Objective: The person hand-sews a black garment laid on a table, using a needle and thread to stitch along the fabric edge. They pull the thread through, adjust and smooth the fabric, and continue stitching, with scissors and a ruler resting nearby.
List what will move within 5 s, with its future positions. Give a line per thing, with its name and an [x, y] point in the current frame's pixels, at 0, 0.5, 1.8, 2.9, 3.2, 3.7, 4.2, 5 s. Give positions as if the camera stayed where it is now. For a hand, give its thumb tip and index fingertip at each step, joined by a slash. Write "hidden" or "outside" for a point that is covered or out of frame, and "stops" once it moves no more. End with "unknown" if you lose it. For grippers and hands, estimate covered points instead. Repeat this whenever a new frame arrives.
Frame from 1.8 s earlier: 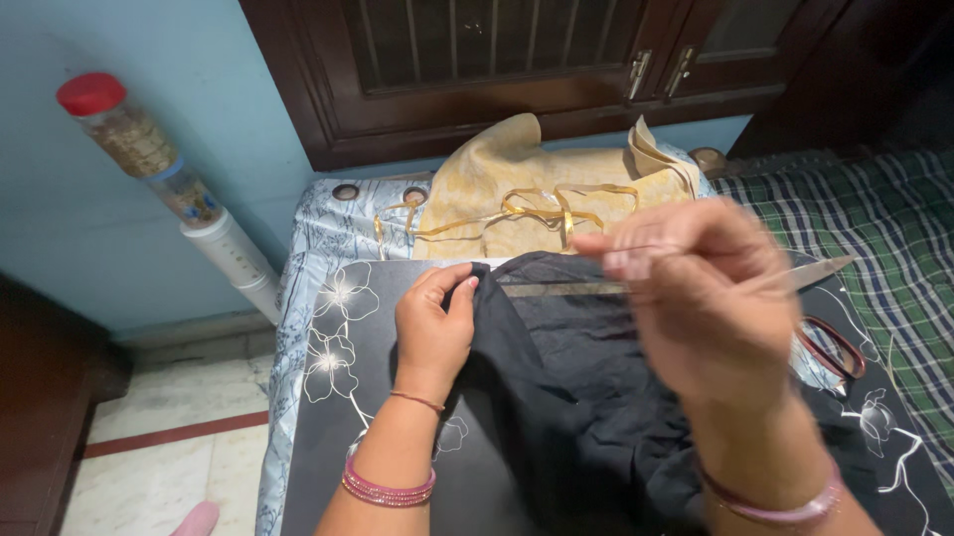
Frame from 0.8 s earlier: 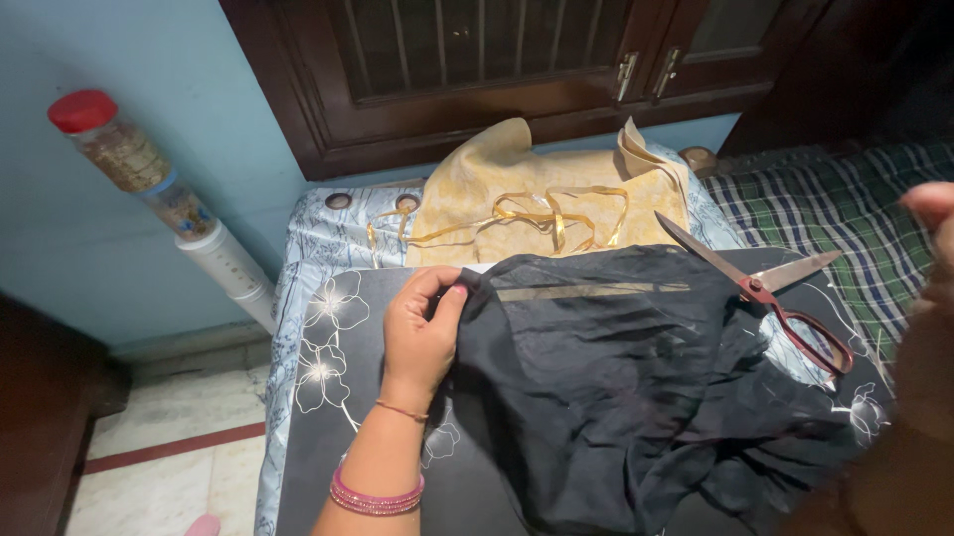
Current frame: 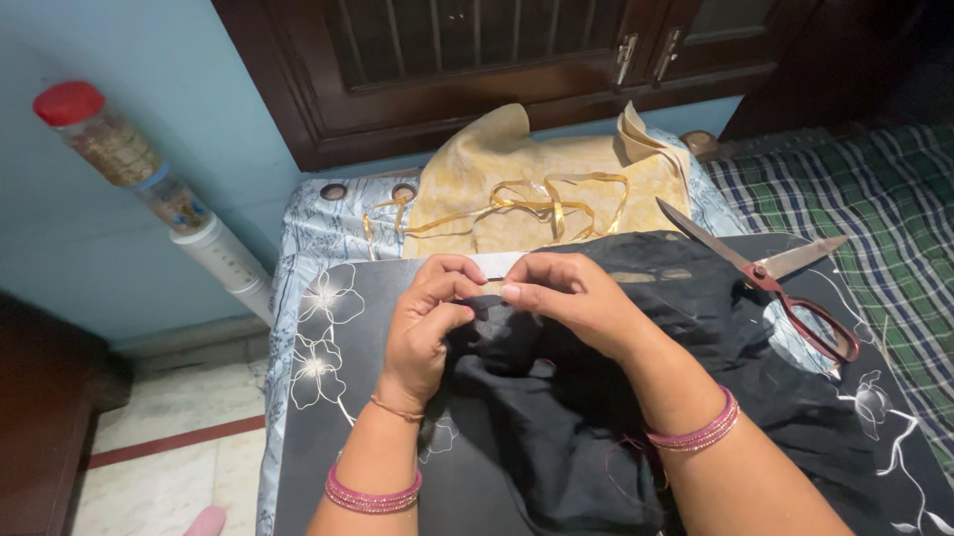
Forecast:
left hand: [466, 312]/[479, 312] [487, 300]/[488, 277] [454, 288]/[459, 278] [468, 309]/[453, 318] [466, 316]/[492, 312] [499, 318]/[485, 301] [497, 320]/[502, 307] [495, 324]/[497, 316]
right hand: [509, 296]/[509, 303] [530, 272]/[531, 270] [539, 264]/[536, 264] [532, 278]/[530, 280] [530, 282]/[528, 284] [529, 291]/[528, 289] [525, 292]/[525, 289] [514, 294]/[507, 284]

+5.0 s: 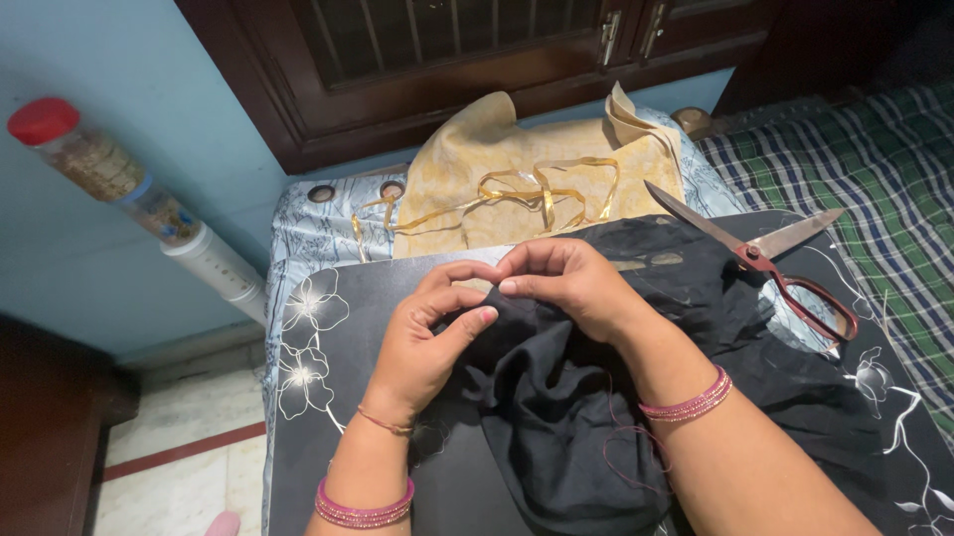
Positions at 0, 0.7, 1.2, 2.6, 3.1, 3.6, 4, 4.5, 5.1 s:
left hand: [491, 318]/[493, 310] [472, 300]/[489, 295] stops
right hand: [510, 286]/[502, 277] [518, 263]/[504, 253] [505, 285]/[498, 282] [503, 288]/[497, 282] [509, 282]/[497, 274] [510, 284]/[493, 273] [502, 286]/[493, 281] [508, 284]/[499, 278] [499, 290]/[492, 284]

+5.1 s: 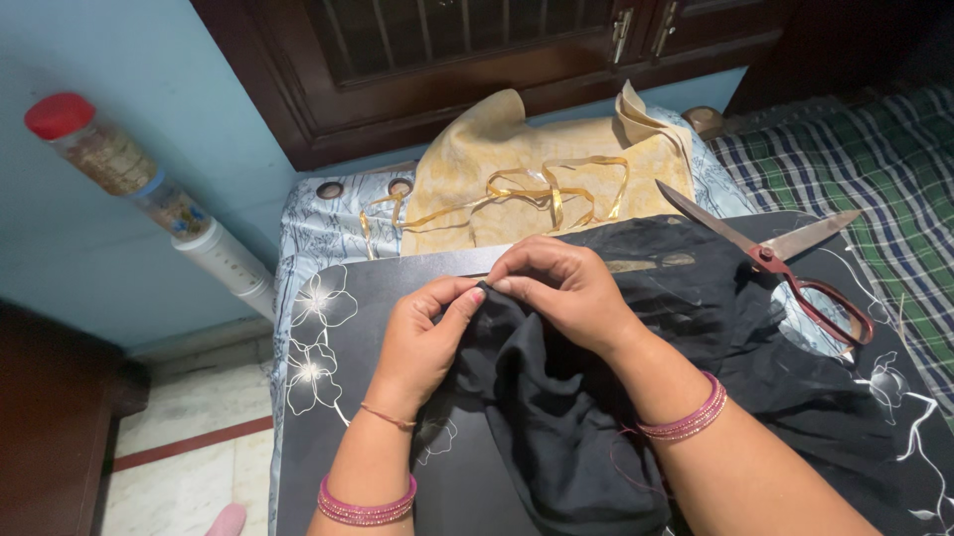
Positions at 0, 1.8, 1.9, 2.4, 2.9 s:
black garment: [617, 384] [643, 366] [641, 366] [658, 356] [639, 376]
sewing needle with pink thread: [489, 284] hidden hidden hidden [505, 252]
left hand: [478, 296]/[492, 289] [456, 268]/[451, 260] [462, 274]/[458, 264] [480, 276]/[480, 266] [469, 274]/[465, 263]
right hand: [506, 288]/[499, 282] outside [784, 167]/[771, 105] [497, 281]/[497, 261] [524, 255]/[515, 247]

